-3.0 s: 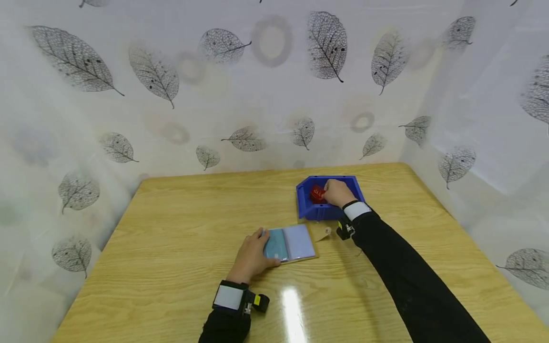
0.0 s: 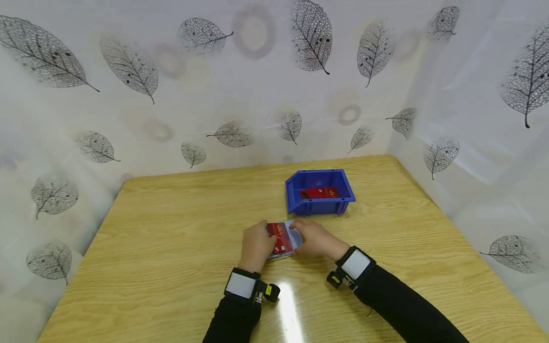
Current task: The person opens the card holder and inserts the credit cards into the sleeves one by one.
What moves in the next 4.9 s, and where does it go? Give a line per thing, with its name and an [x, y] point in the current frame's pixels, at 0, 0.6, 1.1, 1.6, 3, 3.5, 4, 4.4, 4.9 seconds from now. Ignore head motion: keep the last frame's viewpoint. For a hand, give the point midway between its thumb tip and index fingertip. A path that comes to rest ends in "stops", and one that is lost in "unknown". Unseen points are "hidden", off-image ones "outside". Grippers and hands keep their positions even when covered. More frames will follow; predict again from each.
red VIP card: [280, 238] [290, 236] [288, 239] [288, 239] [266, 241] stops
left hand: [270, 230] [283, 229] [272, 231] [265, 244] stops
right hand: [291, 241] [292, 239] [290, 238] [288, 238] [263, 240] [260, 245] [259, 247] [268, 222] [294, 184]

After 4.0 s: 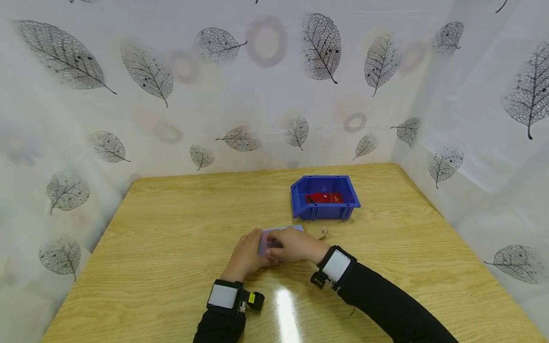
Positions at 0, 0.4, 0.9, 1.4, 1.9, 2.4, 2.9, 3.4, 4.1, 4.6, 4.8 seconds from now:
red VIP card: hidden hidden hidden hidden hidden [312, 199] [312, 197] [313, 194] [318, 182] [296, 217] [295, 229]
right hand: [266, 249] [275, 224] [301, 188] [318, 190] [319, 202] [321, 203] [321, 200] [320, 192] [322, 170] [300, 201] [298, 217]

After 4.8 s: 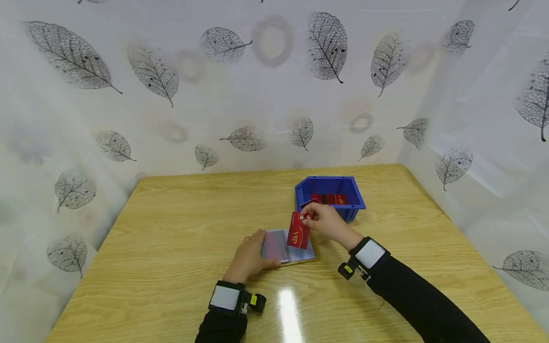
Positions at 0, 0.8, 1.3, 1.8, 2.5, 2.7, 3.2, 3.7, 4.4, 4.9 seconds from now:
card holder with clear sleeves: [287, 247] [286, 246] [286, 246] [286, 247] [286, 247] [285, 247] [282, 245] [297, 238] [287, 246] [286, 246]
red VIP card: [298, 231] [299, 238] [297, 243] [294, 246] [286, 246] [281, 246] [270, 245] [272, 247] stops
right hand: [302, 218] [302, 227] [301, 232] [294, 234] [284, 232] [282, 234] [271, 234] [262, 237] [304, 200] [309, 202]

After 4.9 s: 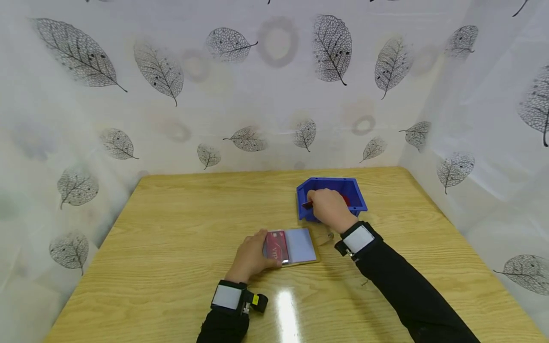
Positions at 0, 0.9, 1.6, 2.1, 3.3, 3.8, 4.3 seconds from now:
red VIP card: [309, 204] [292, 233] [282, 246] [286, 244] [285, 244] [291, 244] [302, 243]
left hand: [273, 247] [284, 230] [276, 234] [278, 236] [277, 236] [281, 237] [292, 239]
right hand: [311, 203] [295, 220] [306, 250] [304, 250] [304, 247] stops

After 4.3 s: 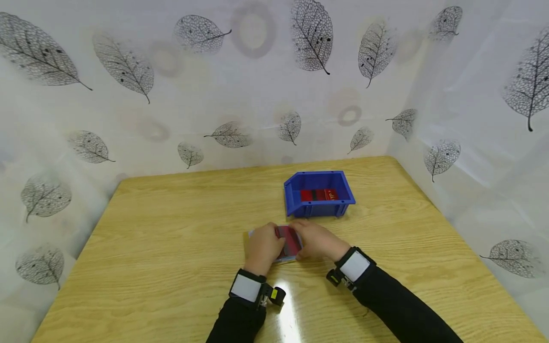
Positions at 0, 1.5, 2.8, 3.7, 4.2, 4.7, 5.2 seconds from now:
red VIP card: [289, 241] [287, 241] [286, 241] [268, 242] stops
left hand: [279, 238] [260, 239] stops
right hand: [292, 242] [282, 236] [277, 235] [264, 233] [306, 189] [309, 197] [312, 197]

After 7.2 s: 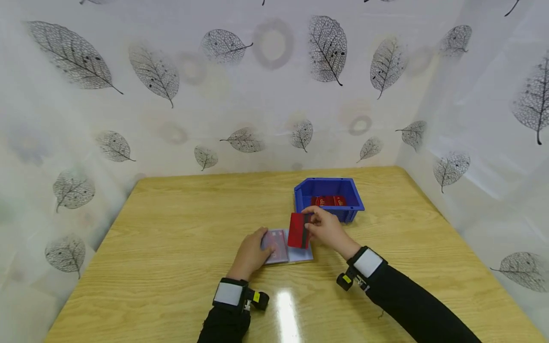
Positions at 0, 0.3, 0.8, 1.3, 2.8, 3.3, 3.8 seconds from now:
red VIP card: [299, 231] [297, 235] [296, 235] [293, 244] [274, 246] [271, 246] [266, 249]
left hand: [270, 238] [269, 238] [269, 238] [270, 238] [269, 237] [266, 238] [250, 238]
right hand: [304, 219] [302, 226] [302, 226] [298, 234] [280, 232] [287, 234] [316, 246]

